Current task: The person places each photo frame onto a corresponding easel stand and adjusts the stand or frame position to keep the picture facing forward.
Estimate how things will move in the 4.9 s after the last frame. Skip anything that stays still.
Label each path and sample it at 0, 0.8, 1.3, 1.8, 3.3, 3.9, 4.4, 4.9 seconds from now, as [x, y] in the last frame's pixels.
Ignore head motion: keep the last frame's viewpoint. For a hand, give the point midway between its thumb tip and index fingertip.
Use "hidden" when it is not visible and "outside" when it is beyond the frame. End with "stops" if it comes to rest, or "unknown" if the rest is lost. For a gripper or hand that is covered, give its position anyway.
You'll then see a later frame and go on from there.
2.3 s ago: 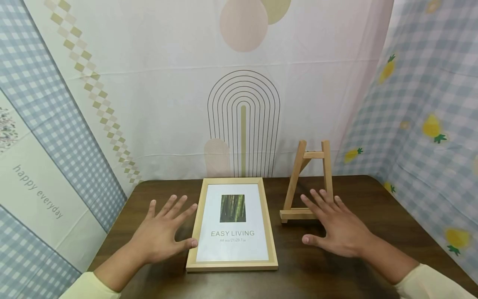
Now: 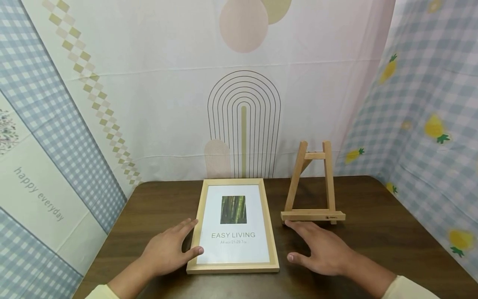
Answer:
right hand: [288, 237] [285, 234] [281, 237] [277, 239] [278, 237] [278, 234] [277, 234] [276, 231]

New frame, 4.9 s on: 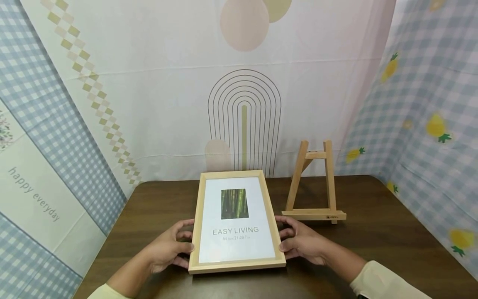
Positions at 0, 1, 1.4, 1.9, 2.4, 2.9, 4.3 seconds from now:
light wooden photo frame: [235, 217] [235, 210] [235, 207] [235, 203] [235, 200] [236, 197] [236, 187]
left hand: [198, 233] [197, 228] [197, 225] [196, 223] [197, 221] [197, 219] [197, 212]
right hand: [277, 230] [277, 226] [278, 224] [278, 221] [279, 219] [280, 217] [281, 210]

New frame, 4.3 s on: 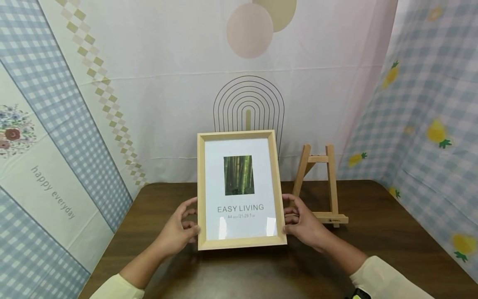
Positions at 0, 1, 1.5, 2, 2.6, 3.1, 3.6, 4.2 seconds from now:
light wooden photo frame: [240, 189] [240, 183] [241, 181] [242, 179] [243, 175] [245, 173] [247, 171] [249, 170]
left hand: [201, 212] [202, 208] [203, 206] [203, 204] [205, 201] [206, 200] [208, 198] [210, 196]
right hand: [284, 212] [285, 208] [286, 206] [287, 204] [288, 202] [289, 201] [291, 199] [294, 197]

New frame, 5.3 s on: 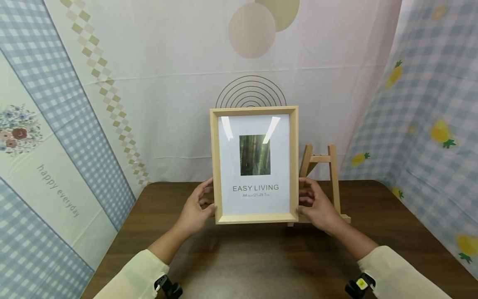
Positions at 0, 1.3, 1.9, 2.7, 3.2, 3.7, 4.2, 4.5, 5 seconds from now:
light wooden photo frame: [255, 166] [261, 164] [264, 164] [268, 163] [268, 163] [271, 162] [273, 162] [275, 162] [276, 158]
left hand: [217, 192] [223, 190] [225, 189] [229, 189] [229, 189] [231, 188] [234, 188] [235, 187] [238, 184]
right hand: [299, 193] [305, 191] [307, 191] [311, 190] [311, 191] [314, 191] [316, 190] [318, 190] [319, 185]

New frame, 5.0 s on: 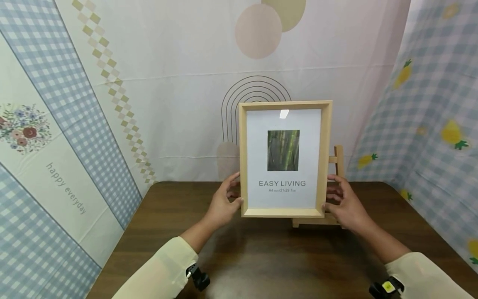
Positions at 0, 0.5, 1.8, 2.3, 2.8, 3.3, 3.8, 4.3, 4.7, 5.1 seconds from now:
light wooden photo frame: [283, 161] [287, 161] [294, 158] [298, 158] [301, 160] [303, 161] [307, 160] [310, 160] stops
left hand: [244, 186] [246, 186] [253, 183] [257, 183] [259, 185] [262, 185] [265, 185] [267, 185] stops
right hand: [327, 190] [330, 189] [337, 187] [341, 187] [345, 190] [348, 190] [351, 190] [354, 190] [354, 191] [357, 194]

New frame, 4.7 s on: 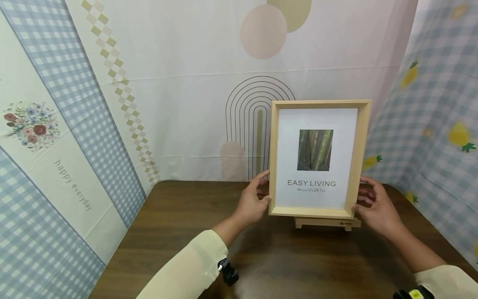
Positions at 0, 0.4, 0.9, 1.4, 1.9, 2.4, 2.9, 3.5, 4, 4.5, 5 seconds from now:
light wooden photo frame: [314, 160] [317, 162] [317, 163] [319, 160] [321, 158] [325, 160] [328, 166] stops
left hand: [272, 184] [273, 186] [273, 185] [276, 184] [279, 182] [282, 184] [283, 188] stops
right hand: [358, 191] [362, 194] [361, 194] [362, 191] [363, 187] [366, 191] [370, 197] [371, 198] [370, 196] stops

